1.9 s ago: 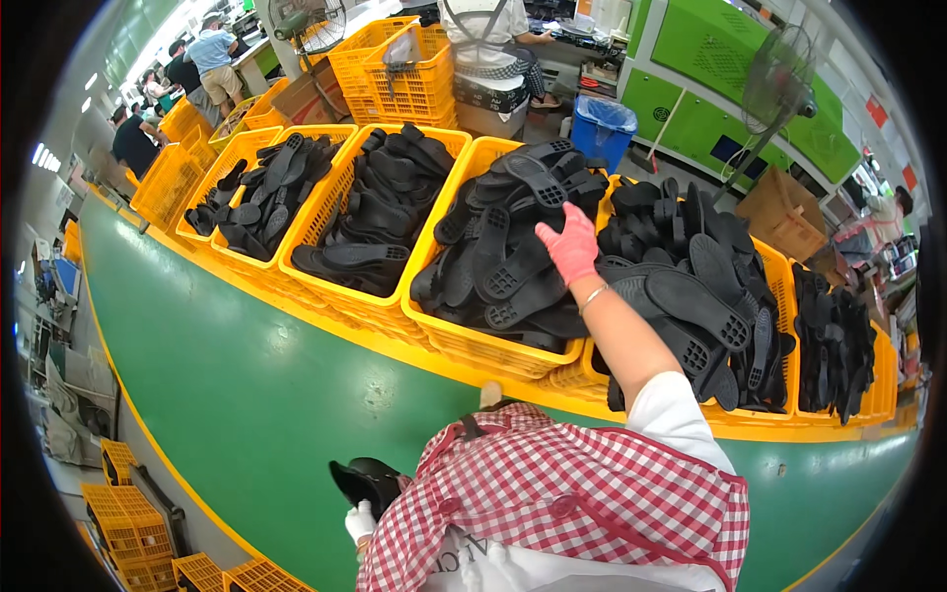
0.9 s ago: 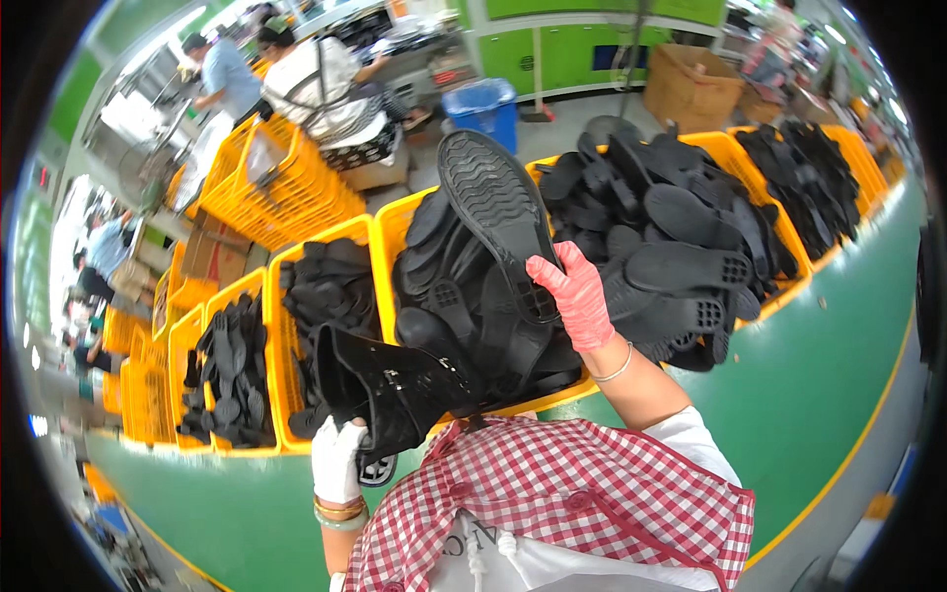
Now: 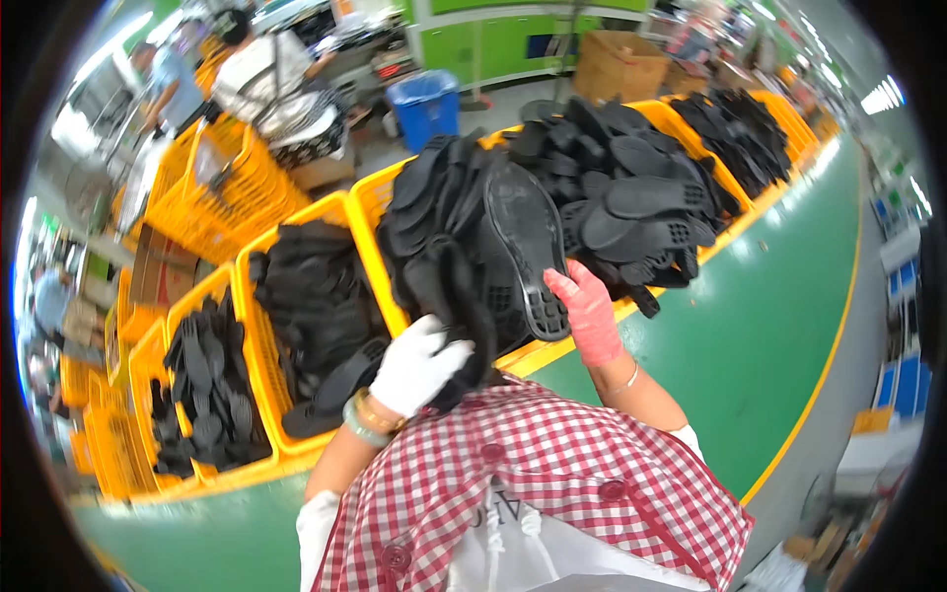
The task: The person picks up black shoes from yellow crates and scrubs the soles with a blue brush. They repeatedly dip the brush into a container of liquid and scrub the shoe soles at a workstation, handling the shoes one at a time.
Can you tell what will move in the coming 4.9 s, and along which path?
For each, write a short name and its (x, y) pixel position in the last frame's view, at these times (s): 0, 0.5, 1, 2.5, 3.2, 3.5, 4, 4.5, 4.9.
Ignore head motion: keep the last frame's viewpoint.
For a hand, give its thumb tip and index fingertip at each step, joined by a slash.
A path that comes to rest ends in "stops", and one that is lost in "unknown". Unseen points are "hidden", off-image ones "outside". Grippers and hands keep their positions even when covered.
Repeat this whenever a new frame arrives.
black quilted boot: (451, 314) (473, 336) (459, 336) (473, 381) (417, 381) (419, 380) stops
black rubber shoe sole: (528, 249) (508, 286) (466, 281) hidden hidden hidden hidden hidden hidden
black rubber shoe sole: hidden hidden (398, 374) (264, 429) (206, 370) (192, 349) (192, 347) (195, 345) (201, 339)
left hand: (455, 363)/(464, 353) (491, 381)/(492, 375) (410, 391)/(410, 372) (283, 447)/(264, 435) (229, 407)/(211, 383) (214, 393)/(194, 363) (212, 394)/(193, 360) (215, 391)/(198, 357) (218, 386)/(204, 352)
right hand: (553, 283)/(554, 277) (521, 317)/(535, 311) (490, 327)/(493, 329) (511, 370)/(514, 352) (442, 395)/(449, 381) (447, 396)/(456, 385) (451, 396)/(459, 390) stops

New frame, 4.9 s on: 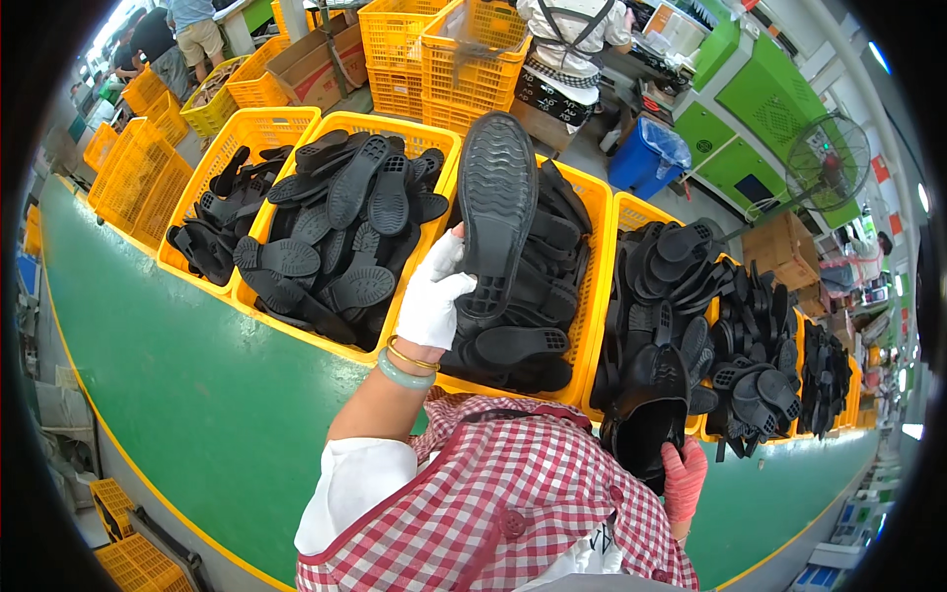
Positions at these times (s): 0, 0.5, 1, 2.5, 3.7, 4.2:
black quilted boot: (647, 416) (648, 419) (648, 419) (642, 407) outside outside
black rubber shoe sole: (494, 215) (517, 220) (533, 225) (381, 194) hidden hidden
left hand: (473, 283)/(470, 225) (485, 286)/(492, 226) (496, 291)/(514, 229) (424, 195)/(418, 194) (529, 454)/(528, 450) (664, 476)/(663, 474)
right hand: (669, 448)/(671, 449) (669, 451)/(672, 446) (668, 450)/(670, 448) (666, 445)/(667, 442) outside outside

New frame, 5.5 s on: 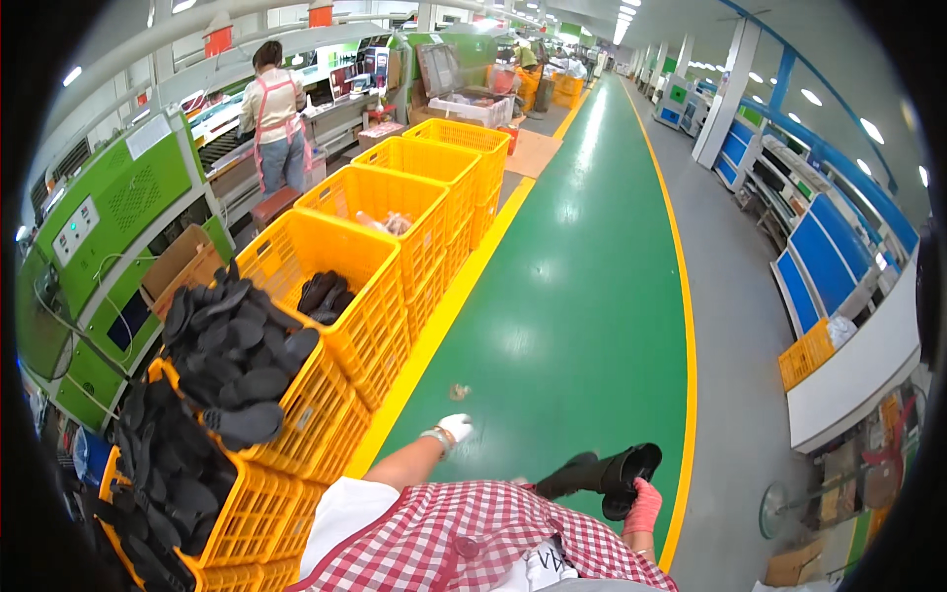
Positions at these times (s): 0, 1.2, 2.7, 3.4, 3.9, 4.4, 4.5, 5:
black quilted boot: (599, 474) hidden (514, 109) (462, 84) (423, 83) (387, 99) (382, 97) (369, 91)
black rubber shoe sole: (617, 503) hidden (525, 106) (473, 81) (440, 70) (410, 73) (408, 77) (395, 83)
left hand: (472, 432)/(470, 426) (563, 222)/(562, 225) (507, 143)/(502, 148) (465, 105)/(458, 105) (430, 99)/(425, 100) (397, 100)/(394, 102) (392, 97)/(389, 100) (374, 90)/(372, 93)
right hand: (640, 483)/(635, 489) (631, 258)/(633, 263) (518, 106)/(518, 109) (468, 81)/(467, 84) (434, 70)/(435, 74) (415, 76)/(415, 77) (413, 80)/(413, 81) (401, 86)/(400, 87)

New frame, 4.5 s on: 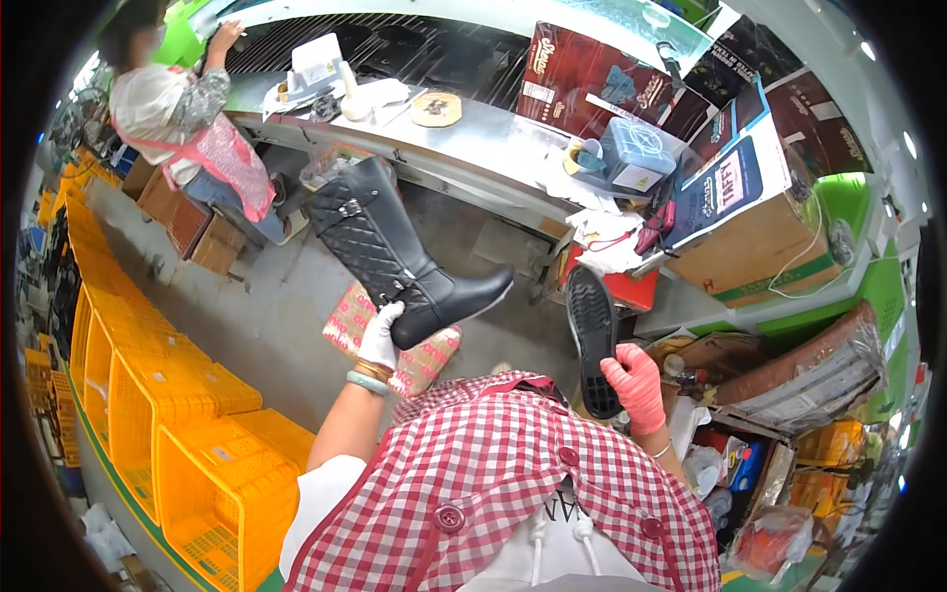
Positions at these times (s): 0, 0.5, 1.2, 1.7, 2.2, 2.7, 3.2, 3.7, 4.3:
black quilted boot: (397, 259) (408, 182) (431, 100) (426, 105) (432, 104) (423, 91) (429, 91) (445, 109) (430, 173)
black rubber shoe sole: (593, 340) (624, 214) (548, 89) (505, 66) (511, 69) (512, 70) (507, 90) (519, 79) (519, 79)
left hand: (401, 304)/(405, 291) (387, 204)/(404, 198) (394, 107)/(413, 113) (388, 105)/(409, 115) (401, 109)/(413, 114) (406, 93)/(414, 99) (410, 98)/(416, 98) (406, 111)/(409, 111) (222, 50)/(219, 48)
right hand: (606, 364)/(608, 362) (594, 298)/(595, 292) (541, 206)/(546, 207) (504, 162)/(507, 169) (511, 157)/(511, 167) (513, 161)/(513, 171) (511, 167)/(523, 169) (595, 188)/(610, 210) (597, 150)/(604, 153)

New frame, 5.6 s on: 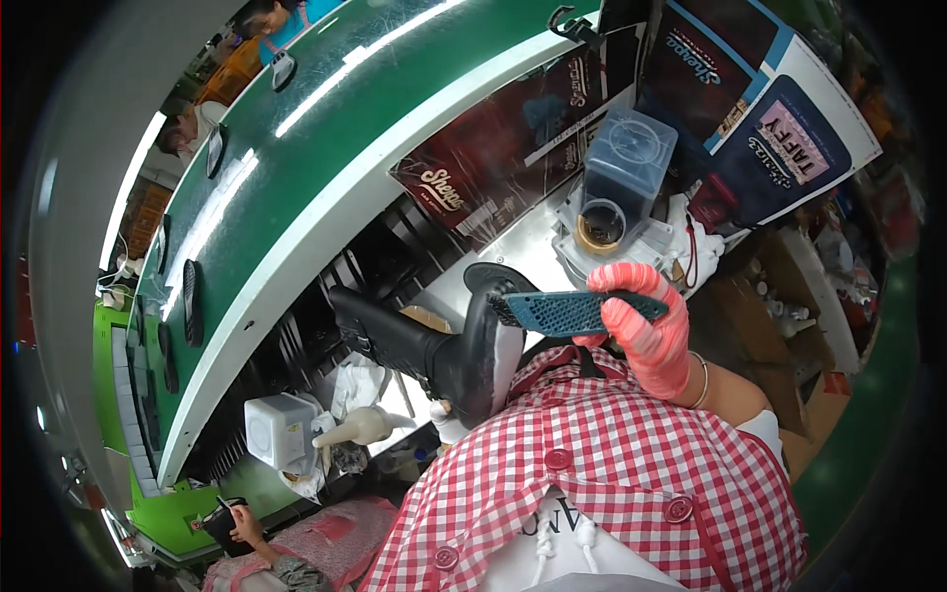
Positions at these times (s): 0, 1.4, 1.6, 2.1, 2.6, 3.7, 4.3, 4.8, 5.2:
black quilted boot: (436, 352) (432, 346) (429, 350) (373, 352) (390, 255) hidden hidden hidden hidden
black rubber shoe sole: (499, 278) (499, 278) (499, 278) (499, 278) (499, 278) (499, 278) (495, 274) (447, 257) (428, 280)
blue scrub brush: (574, 311) (572, 317) (553, 328) (616, 300) (614, 292) (637, 244) (616, 234) (610, 232) (614, 241)
left hand: (226, 500)/(221, 500) (236, 507)/(229, 503) (228, 514)/(221, 510) (390, 388)/(410, 365) (370, 264)/(381, 253) (512, 321)/(512, 334) (493, 314)/(494, 314) (469, 341)/(488, 314) (443, 327)/(496, 310)
right hand: (609, 312)/(598, 283) (599, 310)/(590, 292) (579, 319)/(568, 307) (653, 296)/(645, 270) (655, 279)/(642, 271) (658, 242)/(653, 232) (627, 234)/(627, 225) (622, 227)/(620, 219) (636, 229)/(630, 227)

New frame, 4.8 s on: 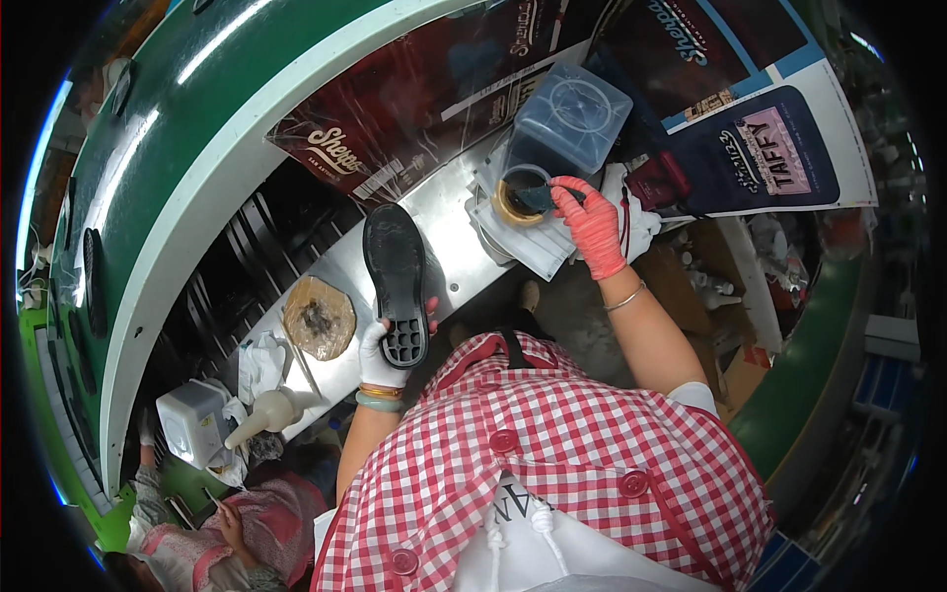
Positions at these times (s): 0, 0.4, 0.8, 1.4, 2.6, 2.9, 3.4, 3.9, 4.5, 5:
black rubber shoe sole: (397, 284) (398, 287) (387, 313) (378, 333) (412, 333) (414, 350) (397, 371) (408, 368) (395, 323) (405, 307)
blue scrub brush: (542, 197) (544, 207) (477, 256) (461, 278) (451, 344) (438, 348) (422, 351) (487, 322) (544, 194) (541, 202)
left hand: (380, 320)/(400, 287) (350, 305)/(409, 282) (345, 309)/(422, 276) (351, 296)/(430, 258) (382, 260)/(461, 253) (394, 256)/(477, 267) (397, 258)/(478, 287) (398, 272)/(468, 302) (357, 327)/(396, 316) (372, 315)/(418, 304)
right hand: (556, 192)/(553, 183) (571, 195)/(562, 193) (509, 231)/(496, 222) (485, 265)/(473, 256) (467, 329)/(455, 322) (442, 322)/(437, 324) (416, 333)/(414, 336) (500, 300)/(494, 305) (561, 196)/(559, 187) (567, 193)/(559, 191)

